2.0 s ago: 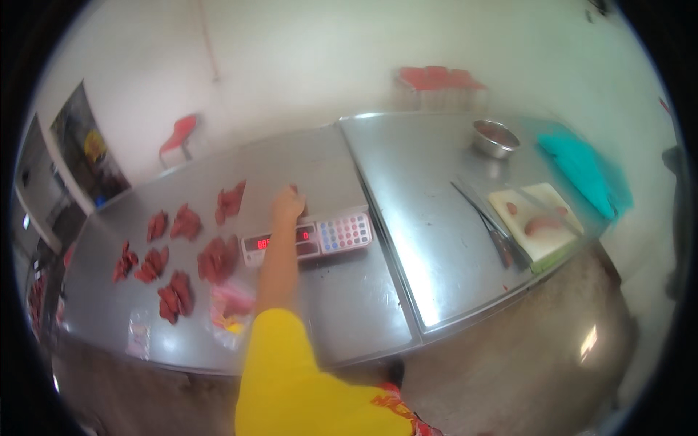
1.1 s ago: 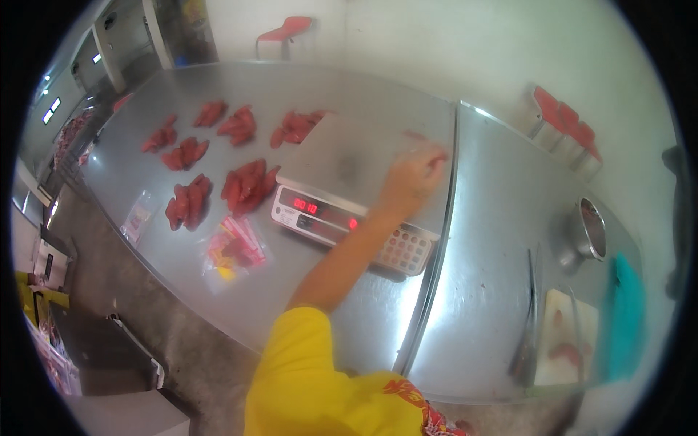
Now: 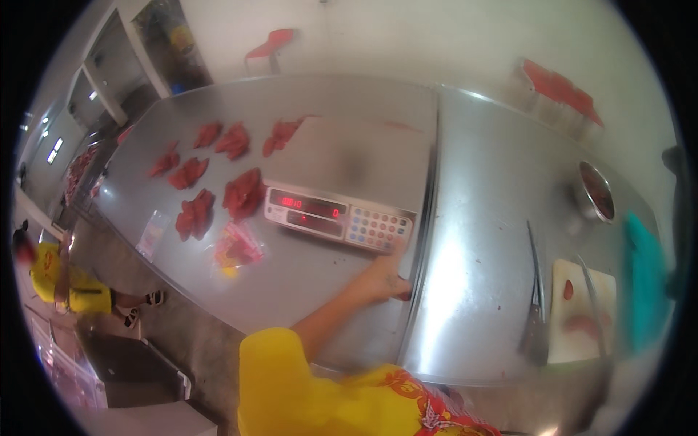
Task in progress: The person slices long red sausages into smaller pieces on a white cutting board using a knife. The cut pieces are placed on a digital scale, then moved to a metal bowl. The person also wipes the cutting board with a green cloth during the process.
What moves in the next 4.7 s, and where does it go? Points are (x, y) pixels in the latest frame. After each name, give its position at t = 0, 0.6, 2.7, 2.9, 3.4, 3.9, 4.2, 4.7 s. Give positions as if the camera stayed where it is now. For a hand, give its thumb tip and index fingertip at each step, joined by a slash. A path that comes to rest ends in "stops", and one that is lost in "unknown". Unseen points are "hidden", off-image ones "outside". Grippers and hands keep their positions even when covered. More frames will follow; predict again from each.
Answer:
long kitchen knife with brown handle: (593, 305) (593, 305) (593, 305) (593, 305) (587, 278) (581, 280) (592, 305) (590, 330)
long red sausage: (583, 325) (583, 325) (565, 317) (566, 320) (566, 302) stops
left hand: (410, 286)/(396, 240) (411, 279)/(400, 247) (367, 186)/(361, 172) (327, 185)/(320, 176) (456, 221)/(453, 208) (563, 306)/(572, 290) (571, 316)/(580, 303) (576, 318)/(582, 314)
right hand: (468, 402)/(466, 404) (469, 391)/(468, 395) (570, 299)/(574, 284) (568, 307)/(574, 294) (602, 320)/(608, 313) (591, 321)/(593, 312) (605, 334)/(602, 334) (612, 352)/(611, 356)

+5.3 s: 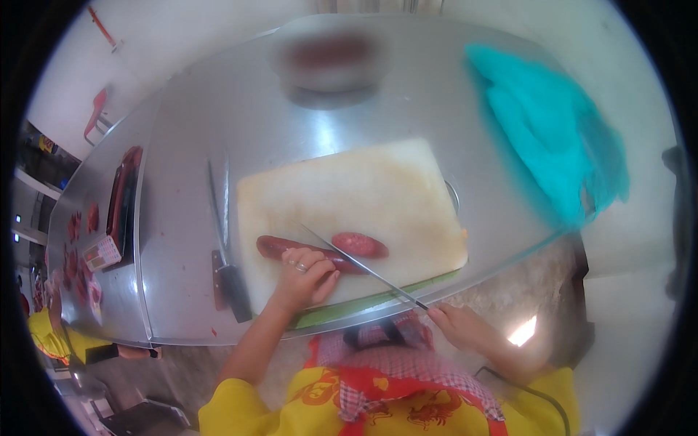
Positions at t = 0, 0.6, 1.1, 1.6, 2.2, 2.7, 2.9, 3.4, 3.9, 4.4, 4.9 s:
long kitchen knife with brown handle: (373, 274) (317, 252) (340, 279) (335, 286) (309, 272) (288, 257) (295, 265) (288, 261) (313, 289) (277, 262) (346, 296)
long red sausage: (309, 253) (300, 250) (301, 255) (304, 255) (321, 252) stops
left hand: (334, 274)/(333, 269) (329, 274)/(328, 270) (317, 274)/(313, 270) (303, 271)/(297, 265) (288, 265)/(283, 260) (285, 269)/(279, 263) (276, 264)/(270, 257) (278, 267)/(272, 260) (273, 268)/(266, 262) (273, 265)/(268, 261) (268, 266)/(259, 258)
right hand: (425, 310)/(434, 315) (368, 289)/(382, 293) (401, 326)/(416, 330) (397, 338)/(410, 335) (375, 320)/(390, 330) (329, 289)/(350, 301) (349, 307)/(369, 319) (329, 299)/(346, 311) (362, 321)/(379, 326) (318, 301)/(337, 307) (402, 315)/(416, 330)

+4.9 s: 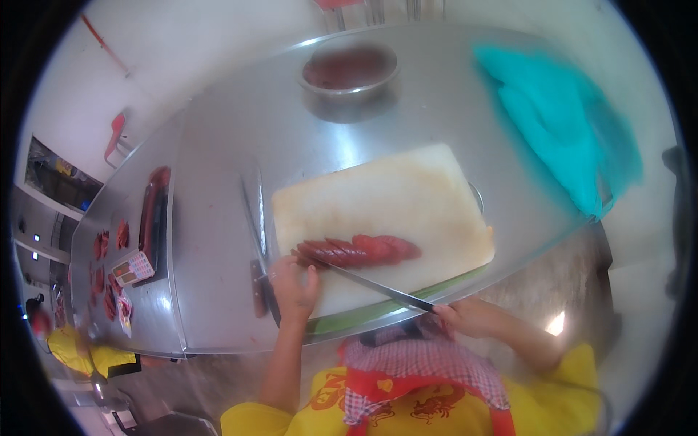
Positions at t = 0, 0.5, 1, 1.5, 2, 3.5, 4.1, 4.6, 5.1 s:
long kitchen knife with brown handle: (384, 290) (467, 220) (464, 218) (446, 216) (433, 198) hidden (412, 220) (405, 218) (405, 211)
long red sausage: (354, 252) (379, 244) (367, 228) (312, 217) (125, 231) stops
pair of red sausage slices: hidden hidden (393, 244) (393, 244) (393, 244) (411, 191) (153, 206) hidden hidden
left hand: (307, 268)/(298, 261) (427, 245)/(379, 216) (387, 241)/(381, 215) (312, 205)/(302, 186) (145, 216)/(133, 209) (421, 206)/(421, 191) (159, 208)/(149, 205) (134, 198)/(122, 197) (229, 280)/(228, 271)
right hand: (438, 305)/(451, 320) (511, 261)/(507, 293) (503, 256)/(500, 286) (490, 267)/(492, 283) (465, 255)/(479, 265) (502, 257)/(493, 274) (454, 279)/(472, 279) (429, 288)/(455, 288) (430, 274)/(453, 273)

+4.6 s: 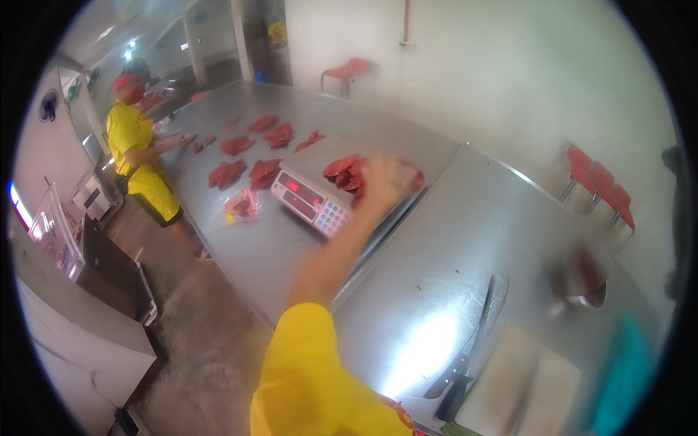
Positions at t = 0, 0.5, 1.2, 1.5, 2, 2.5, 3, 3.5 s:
left hand: (413, 179)/(397, 158) (427, 343)/(427, 333) (432, 376)/(430, 368) (401, 330)/(397, 321) (377, 196)/(369, 188) (357, 153)/(356, 152) (338, 173)/(344, 163) (340, 165)/(334, 163)
right hand: outside (504, 435)/outside (529, 424)/(535, 422) (539, 421)/(546, 418) outside outside (494, 428)/(507, 427) (494, 428)/(505, 427)

